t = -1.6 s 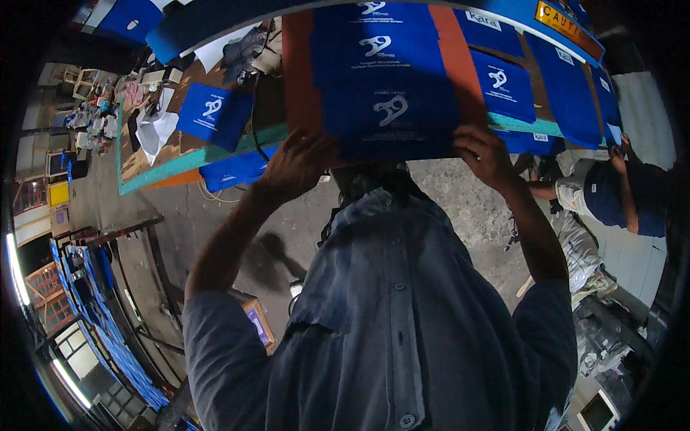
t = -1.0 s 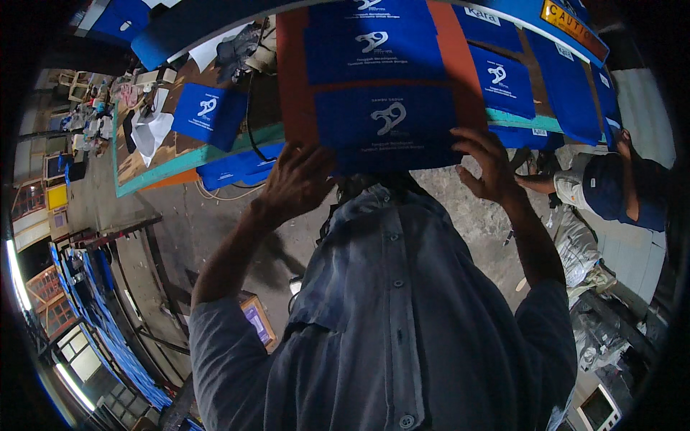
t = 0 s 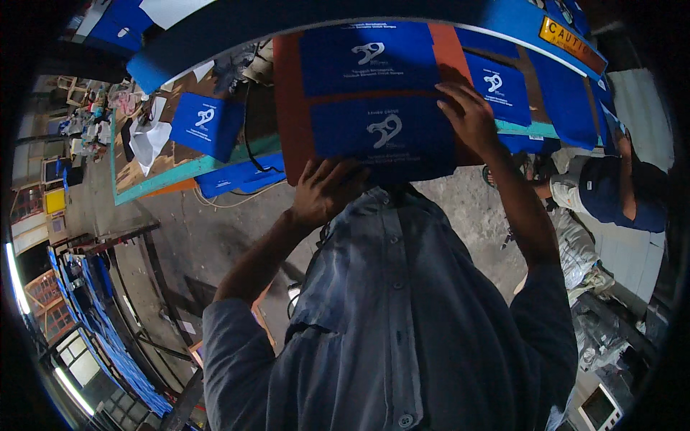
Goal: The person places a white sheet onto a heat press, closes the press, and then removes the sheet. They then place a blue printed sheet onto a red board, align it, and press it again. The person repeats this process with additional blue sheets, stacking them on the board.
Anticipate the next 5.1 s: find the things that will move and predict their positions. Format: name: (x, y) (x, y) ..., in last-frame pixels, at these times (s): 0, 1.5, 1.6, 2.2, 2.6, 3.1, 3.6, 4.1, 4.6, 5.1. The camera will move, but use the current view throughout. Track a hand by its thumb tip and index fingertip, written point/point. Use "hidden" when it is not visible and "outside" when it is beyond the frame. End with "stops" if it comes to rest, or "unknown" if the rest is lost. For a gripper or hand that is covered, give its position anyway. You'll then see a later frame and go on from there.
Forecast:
blue printed fabric sheet: (370, 60) (371, 77) stops
left hand: (355, 189)/(367, 171) (310, 125)/(320, 102) (311, 124)/(321, 101) (324, 102)/(323, 87) (316, 22)/(290, 10) (324, 31)/(305, 16) (318, 25)/(305, 13) (308, 33)/(298, 27) (312, 38)/(308, 32) (323, 56)/(317, 51)
right hand: (441, 105)/(440, 88) (443, 110)/(441, 103) (443, 111)/(441, 103) (412, 87)/(406, 69) (414, 33)/(428, 26) (421, 24)/(428, 12) (425, 20)/(433, 8) (422, 36)/(430, 23) (389, 31)/(396, 6) (370, 25)/(374, 3)

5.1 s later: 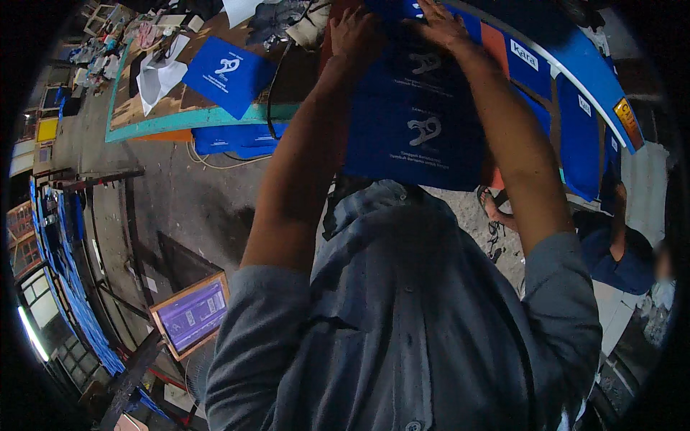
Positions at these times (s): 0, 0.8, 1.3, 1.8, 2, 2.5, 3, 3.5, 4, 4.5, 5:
blue printed fabric sheet: (410, 14) (410, 14) (410, 14) (410, 14) (410, 14) (410, 14) (410, 14) (410, 14) (410, 14) (410, 14) (425, 20)
left hand: (374, 39)/(369, 32) (352, 84)/(357, 63) (343, 166)/(350, 147) (359, 170)/(369, 159) (360, 170)/(371, 160) (357, 171)/(377, 158) (358, 173)/(371, 157) (347, 98)/(353, 86) (343, 100)/(354, 89) (354, 100)/(355, 90) (367, 34)/(369, 23)
right hand: (424, 24)/(435, 6) (497, 107)/(511, 87) (474, 189)/(483, 171) (450, 184)/(453, 170) (450, 183)/(454, 169) (453, 183)/(448, 170) (455, 184)/(462, 165) (478, 128)/(476, 113) (480, 123)/(477, 112) (479, 123)/(479, 111) (476, 63)/(473, 48)

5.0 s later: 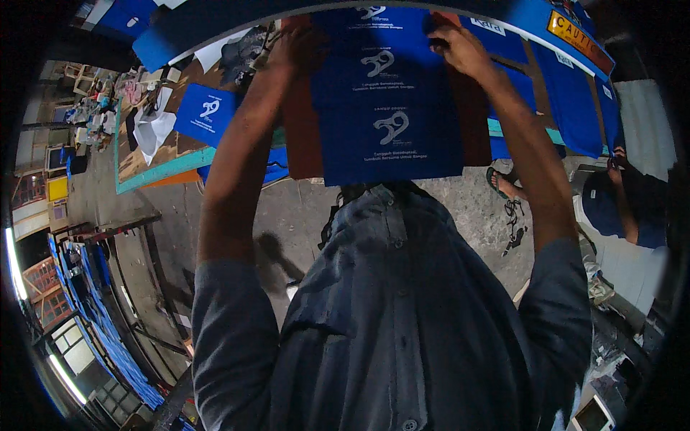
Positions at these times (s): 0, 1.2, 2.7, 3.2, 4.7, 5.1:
left hand: (323, 49)/(323, 38) (338, 55)/(335, 38) (362, 54)/(349, 42) (357, 56)/(353, 37) (322, 178)/(318, 157) (320, 180)/(318, 166)
right hand: (436, 45)/(429, 31) (411, 55)/(404, 37) (370, 18)/outside (370, 14)/outside (371, 15)/outside (467, 132)/(469, 116)

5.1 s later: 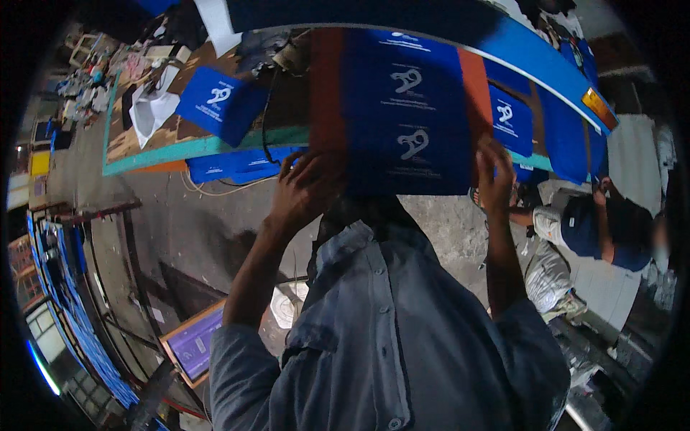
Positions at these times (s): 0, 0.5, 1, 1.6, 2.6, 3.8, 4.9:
large white sheet: (219, 24) (219, 24) (219, 24) (219, 24) outside (425, 139) (379, 211)
left hand: (335, 184)/(337, 171) (394, 176)/(394, 164) (387, 181)/(387, 164) (180, 156)/(184, 152) (182, 79)/(212, 77) (355, 77)/(346, 72) (196, 130)/(207, 137)
right hand: (475, 155)/(478, 140) (423, 178)/(421, 169) (421, 179)/(418, 165) (241, 68)/(253, 58) (229, 60)/(230, 61) (463, 229)/(464, 219) unknown

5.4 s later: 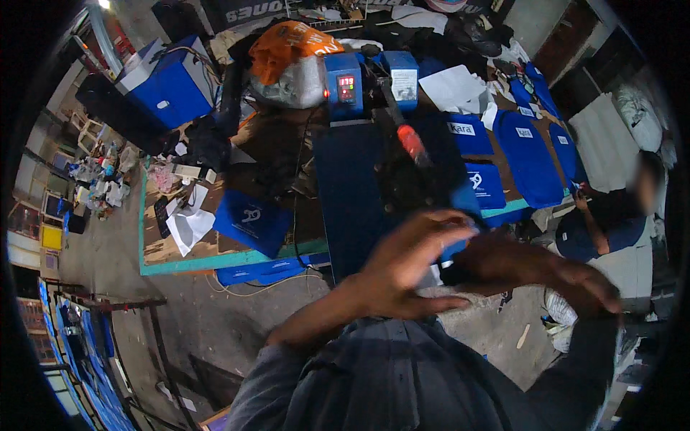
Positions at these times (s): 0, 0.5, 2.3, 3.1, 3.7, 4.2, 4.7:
dark gray rag: hidden hidden (281, 176) (258, 147) (386, 204) stops
left hand: (449, 295)/(451, 231) (453, 304)/(472, 265) (294, 184)/(274, 166) (290, 164)/(260, 144) (271, 225)/(260, 218) (236, 199)/(224, 188) (237, 198)/(227, 186)
right hand: (465, 290)/(451, 272) (419, 292)/(413, 278) (433, 269)/(433, 267) (422, 261)/(434, 258) (415, 279)/(426, 265) (300, 268)/(310, 257) (278, 217)/(293, 211)

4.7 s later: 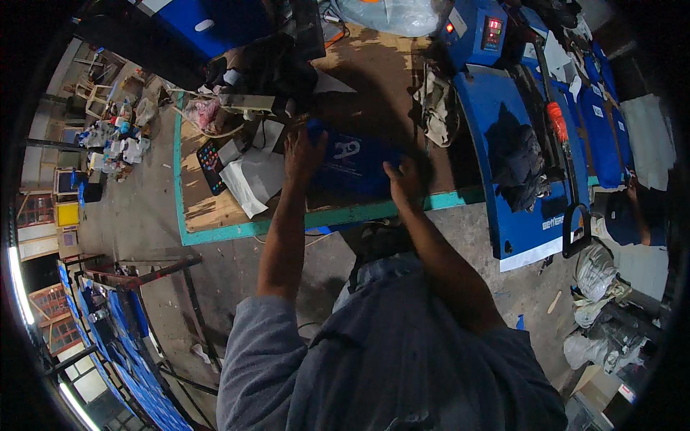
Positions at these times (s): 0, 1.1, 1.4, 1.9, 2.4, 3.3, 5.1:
blue heat press lid with lever: (523, 159) (517, 155) (515, 152) (523, 153) (544, 161) (580, 144) (564, 149)
dark gray rag: (520, 167) (520, 167) (536, 160) (547, 150) (373, 69) hidden hidden
stack of blue printed sheets: (350, 162) (375, 153) stops
left hand: (325, 137)/(306, 121) (542, 243)/(542, 205) (550, 240)/(544, 205) (557, 220)/(558, 194) (400, 101)/(388, 83) (491, 4)/outside outside
right hand: (384, 163)/(398, 156) (545, 264)/(549, 248) (547, 257)/(555, 243) (571, 254)/(578, 241) (594, 263)/(616, 247) unknown

